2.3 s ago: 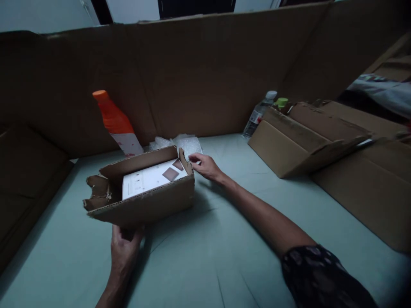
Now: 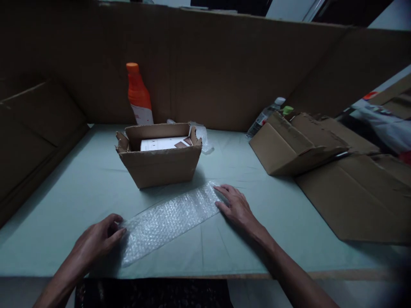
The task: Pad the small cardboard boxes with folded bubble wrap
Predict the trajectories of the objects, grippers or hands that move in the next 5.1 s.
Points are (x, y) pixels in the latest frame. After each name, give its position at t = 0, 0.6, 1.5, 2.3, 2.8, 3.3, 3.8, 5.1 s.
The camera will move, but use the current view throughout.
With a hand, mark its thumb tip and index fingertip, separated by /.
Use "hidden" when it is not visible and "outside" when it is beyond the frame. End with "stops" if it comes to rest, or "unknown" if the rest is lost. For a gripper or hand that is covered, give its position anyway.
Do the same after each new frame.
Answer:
small cardboard box with white carton: (162, 157) (171, 149) (167, 147) stops
long bubble wrap strip: (170, 221) (171, 220) (173, 218) (141, 257) (160, 217) (159, 213) (167, 219) (161, 230)
left hand: (125, 226)/(120, 223) (150, 165)/(145, 157) (134, 230)/(134, 218) (107, 288)/(112, 259) (139, 221)/(141, 211) (131, 248)/(143, 237) (150, 231)/(154, 219) (159, 232)/(155, 221)
right hand: (218, 200)/(214, 188) (193, 166)/(193, 155) (217, 191)/(217, 185) (165, 240)/(155, 219) (164, 254)/(160, 233) (158, 248)/(157, 247) (161, 253)/(160, 237) (176, 235)/(179, 212)

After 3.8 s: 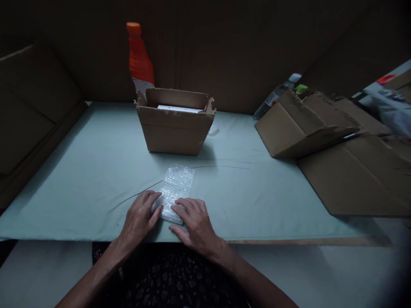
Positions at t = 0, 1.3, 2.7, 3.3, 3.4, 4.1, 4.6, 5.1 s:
small cardboard box with white carton: (175, 123) (175, 123) (173, 120) (174, 117) (174, 117) (217, 133) (192, 163) (204, 165)
long bubble wrap strip: (175, 195) (171, 204) (151, 108) (149, 104) stops
left hand: (159, 206)/(162, 195) (170, 205)/(164, 196) (145, 114)/(146, 109) (139, 118)/(135, 105) (142, 122)/(133, 107) (180, 140)/(177, 131) (158, 172)/(154, 163) (176, 176)/(171, 172)
right hand: (171, 223)/(170, 210) (185, 208)/(186, 189) (148, 97)/(150, 95) (166, 86)/(167, 91) (211, 88)/(207, 90) (230, 152)/(237, 145) (220, 186)/(225, 170) (237, 192)/(260, 174)

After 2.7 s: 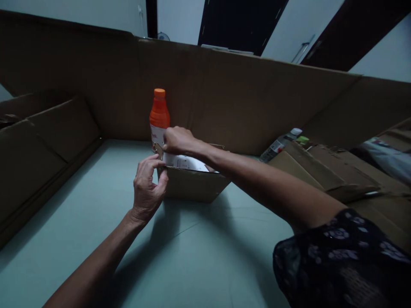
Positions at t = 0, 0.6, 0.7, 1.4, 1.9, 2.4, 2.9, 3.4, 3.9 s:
small cardboard box with white carton: (191, 175) (194, 173) (194, 173) (237, 190) (210, 223) (226, 224) (410, 298) (365, 250) (365, 250)
left hand: (164, 169)/(166, 165) (157, 172)/(155, 160) (159, 174)/(151, 159) (198, 198)/(194, 184) (172, 238)/(166, 220) (191, 239)/(183, 229) (337, 251)/(325, 234) (310, 272)/(311, 255) (204, 264)/(217, 254)
right hand: (165, 147)/(167, 144) (188, 145)/(187, 148) (235, 155)/(229, 153) (252, 213)/(257, 202) (245, 258)/(250, 237) (266, 267)/(293, 246) outside outside (239, 264)/(230, 245)

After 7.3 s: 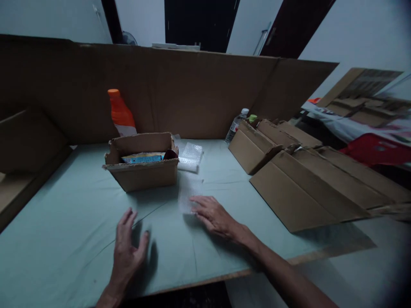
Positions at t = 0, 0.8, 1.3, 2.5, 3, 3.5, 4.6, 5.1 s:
short bubble wrap sheet: (190, 196) (180, 246) (178, 246) (135, 218) (56, 213) (68, 205) stops
long bubble wrap strip: (189, 159) (188, 161) (188, 162) (196, 181) (193, 198) (190, 205) (191, 210) (188, 216)
left hand: (143, 230)/(136, 211) (161, 276)/(173, 267) (161, 273)/(172, 265) (118, 245)/(122, 234) (46, 227)/(51, 225) (132, 264)/(136, 238) (180, 239)/(181, 225) (174, 244)/(179, 232)
right hand: (197, 215)/(190, 214) (195, 174)/(192, 167) (208, 180)/(203, 177) (202, 189)/(198, 189) (198, 231)/(192, 232) (196, 244)/(189, 245) (200, 243)/(196, 233) (197, 248)/(194, 236)

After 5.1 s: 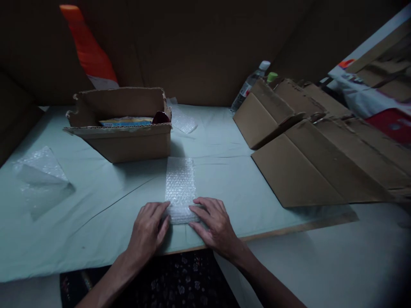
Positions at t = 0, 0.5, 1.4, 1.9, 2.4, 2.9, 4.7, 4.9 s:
small cardboard box with blue and white packets: (123, 127) (123, 127) (123, 127) (123, 127) (128, 123) (124, 117) (138, 160) (202, 152)
long bubble wrap strip: (181, 191) (184, 200) (173, 209) (179, 206) (173, 108) (136, 132) (266, 101) (266, 101)
left hand: (166, 216)/(171, 205) (169, 215)/(172, 202) (164, 213)/(156, 193) (153, 200)/(151, 181) (106, 146)/(111, 143) (105, 142)/(109, 135) (128, 181)/(121, 168) (177, 168)/(163, 148)
right hand: (189, 220)/(186, 209) (191, 218)/(187, 209) (182, 210)/(178, 202) (180, 207)/(181, 210) (163, 102)/(162, 104) (141, 128)/(142, 130) (181, 187)/(194, 141) (221, 177)/(248, 145)

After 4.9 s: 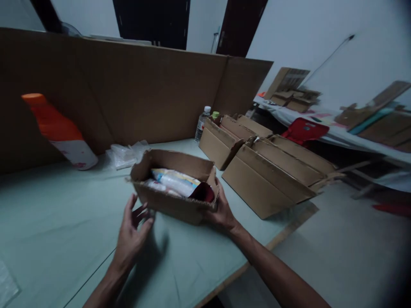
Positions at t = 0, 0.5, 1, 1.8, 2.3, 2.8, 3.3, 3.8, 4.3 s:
small cardboard box with blue and white packets: (175, 188) (204, 152) (205, 145) stops
short bubble wrap sheet: (6, 284) (6, 284) (6, 284) (6, 284) (6, 284) (6, 284) (6, 284) (6, 284) outside
small cardboard box with red packets: outside outside outside outside outside outside (63, 252) (85, 218) (95, 215)
left hand: (151, 213)/(136, 194) (207, 178)/(193, 158) (200, 186)/(199, 173) outside outside outside outside (43, 269)/(48, 253) outside
right hand: (196, 210)/(210, 174) (210, 175)/(221, 163) (209, 182)/(211, 172) (165, 233)/(157, 219) unknown

